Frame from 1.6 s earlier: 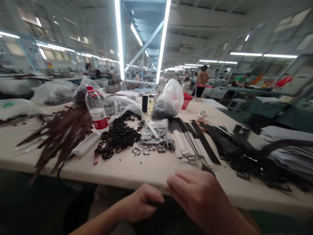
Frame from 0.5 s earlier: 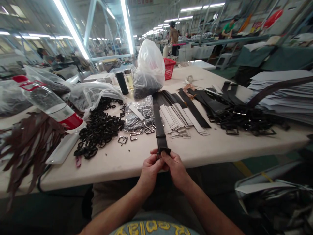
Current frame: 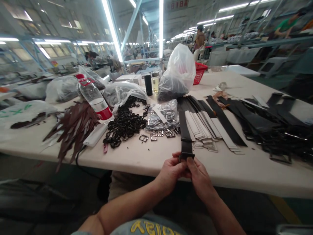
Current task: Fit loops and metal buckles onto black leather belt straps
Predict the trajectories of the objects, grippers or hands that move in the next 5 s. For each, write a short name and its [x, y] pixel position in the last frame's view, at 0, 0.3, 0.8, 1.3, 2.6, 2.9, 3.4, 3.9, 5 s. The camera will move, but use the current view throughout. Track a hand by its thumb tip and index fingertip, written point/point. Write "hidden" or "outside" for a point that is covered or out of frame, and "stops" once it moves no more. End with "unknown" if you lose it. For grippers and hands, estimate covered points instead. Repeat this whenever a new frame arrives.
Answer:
black leather belt strap: [185, 136] [186, 136] [194, 137] [192, 141] [194, 130] [193, 131] [194, 132] [191, 135] [185, 140]
left hand: [189, 162]/[189, 165] [191, 164]/[191, 168] [145, 128]/[147, 126] [150, 124]/[149, 126] [186, 146]/[181, 149] [188, 147]/[181, 149] [189, 152]/[188, 144] [189, 156]/[192, 154] [183, 135]/[186, 138]
right hand: [187, 156]/[176, 154] [186, 155]/[178, 154] [194, 151]/[186, 152] [193, 152]/[185, 153] [189, 149]/[183, 152] [188, 150]/[182, 151] [189, 151]/[184, 155] [183, 158]/[182, 158] [187, 154]/[185, 162]

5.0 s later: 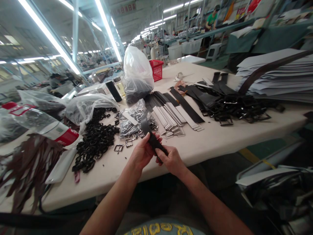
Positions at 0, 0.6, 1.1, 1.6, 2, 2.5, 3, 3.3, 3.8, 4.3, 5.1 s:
black leather belt strap: [151, 136] [146, 137] [147, 137] [147, 139] [150, 117] [208, 65] [213, 87] hidden hidden hidden hidden
black leather belt strap: [187, 106] [187, 106] [187, 106] [187, 106] [187, 106] [187, 106] [187, 106] [187, 106] [175, 97] [177, 99] [178, 98]
left hand: [149, 132]/[153, 133] [152, 142]/[154, 139] [155, 147]/[160, 144] [156, 151]/[159, 145] [152, 148]/[155, 139] [162, 156]/[167, 154] [164, 157]/[168, 155] stops
right hand: [156, 149]/[157, 156] [154, 148]/[155, 155] [154, 150]/[157, 156] [157, 151]/[158, 156] [155, 128]/[158, 134] [208, 66]/[207, 81] [198, 96]/[200, 96] [180, 112]/[184, 110] [181, 110]/[184, 109] [182, 112]/[187, 111] [184, 108]/[187, 107]

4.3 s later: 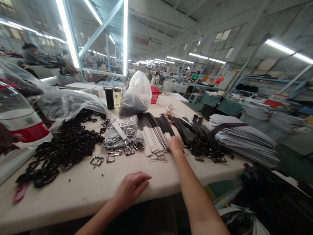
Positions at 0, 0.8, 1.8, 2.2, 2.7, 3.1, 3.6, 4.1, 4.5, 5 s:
black leather belt strap: [167, 127] [168, 126] [130, 172] [143, 171] [160, 171] [163, 170] [161, 174] [155, 176] [156, 175] [172, 179]
black belt loop: hidden hidden hidden hidden hidden hidden hidden hidden [57, 168] [123, 159]
left hand: [148, 182]/[151, 180] [148, 182]/[152, 180] [90, 146]/[101, 146] [112, 166]/[112, 158] [124, 168]/[122, 159] [126, 172]/[127, 166] [127, 177]/[126, 181] [55, 180]/[55, 179] [59, 166]/[60, 168] [122, 158]/[120, 160]
right hand: [168, 139]/[172, 139] [170, 136]/[173, 135] [152, 172]/[146, 170] [160, 158]/[159, 156] [125, 178]/[128, 168] [128, 173]/[130, 175] [129, 172]/[131, 175] [128, 173]/[131, 171] [128, 173]/[131, 171] [138, 163]/[139, 167]

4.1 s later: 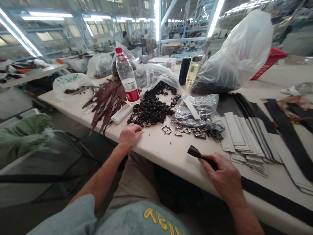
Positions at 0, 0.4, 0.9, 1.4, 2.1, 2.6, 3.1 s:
black leather belt strap: [254, 189] [255, 188] [297, 219] [296, 221] [299, 222] [298, 222] [279, 212]
black belt loop: hidden [145, 124] [198, 141] [203, 144] [210, 150] [216, 156] hidden
left hand: [143, 132]/[143, 131] [146, 124]/[146, 125] [199, 140]/[192, 140] [207, 144]/[203, 138] [209, 140]/[212, 144] [215, 153]/[210, 150] [207, 152]/[201, 154]
right hand: [201, 158]/[203, 158] [202, 158]/[203, 157] [218, 155]/[217, 159] [215, 156]/[214, 159] [217, 158]/[216, 159] [217, 158]/[216, 160] [204, 157]/[211, 149]

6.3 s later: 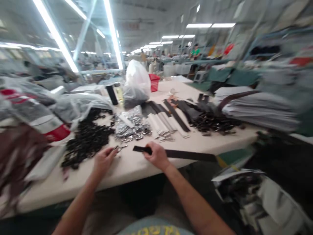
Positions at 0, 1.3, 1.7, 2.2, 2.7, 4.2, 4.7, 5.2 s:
black leather belt strap: [175, 154] [154, 176] [147, 174] [147, 173] [147, 171] [142, 161] [141, 166] [139, 171]
square metal buckle: [117, 149] [142, 154] [145, 156] [144, 156] [146, 156] [142, 154] [141, 155] [139, 156]
left hand: [122, 145]/[121, 146] [140, 152]/[142, 147] [144, 157]/[144, 155] [143, 159]/[142, 156] [142, 160]/[144, 159] [139, 149]/[145, 152] unknown
right hand: [144, 153]/[145, 150] [146, 162]/[142, 163] [144, 167]/[140, 167] [139, 165]/[139, 168] stops

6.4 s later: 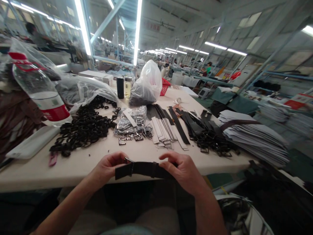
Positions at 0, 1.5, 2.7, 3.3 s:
black leather belt strap: [144, 169] [173, 136] [177, 138] [178, 138]
square metal buckle: [129, 164] [168, 150] hidden hidden
black belt loop: [155, 170] [171, 141] [176, 139] [178, 139]
left hand: [130, 167]/[127, 165] [172, 155]/[169, 155] [169, 156]/[167, 153] [136, 137]/[135, 138]
right hand: [160, 162]/[160, 162] [169, 149]/[162, 148] [176, 146]/[171, 150] [174, 146]/[169, 148]

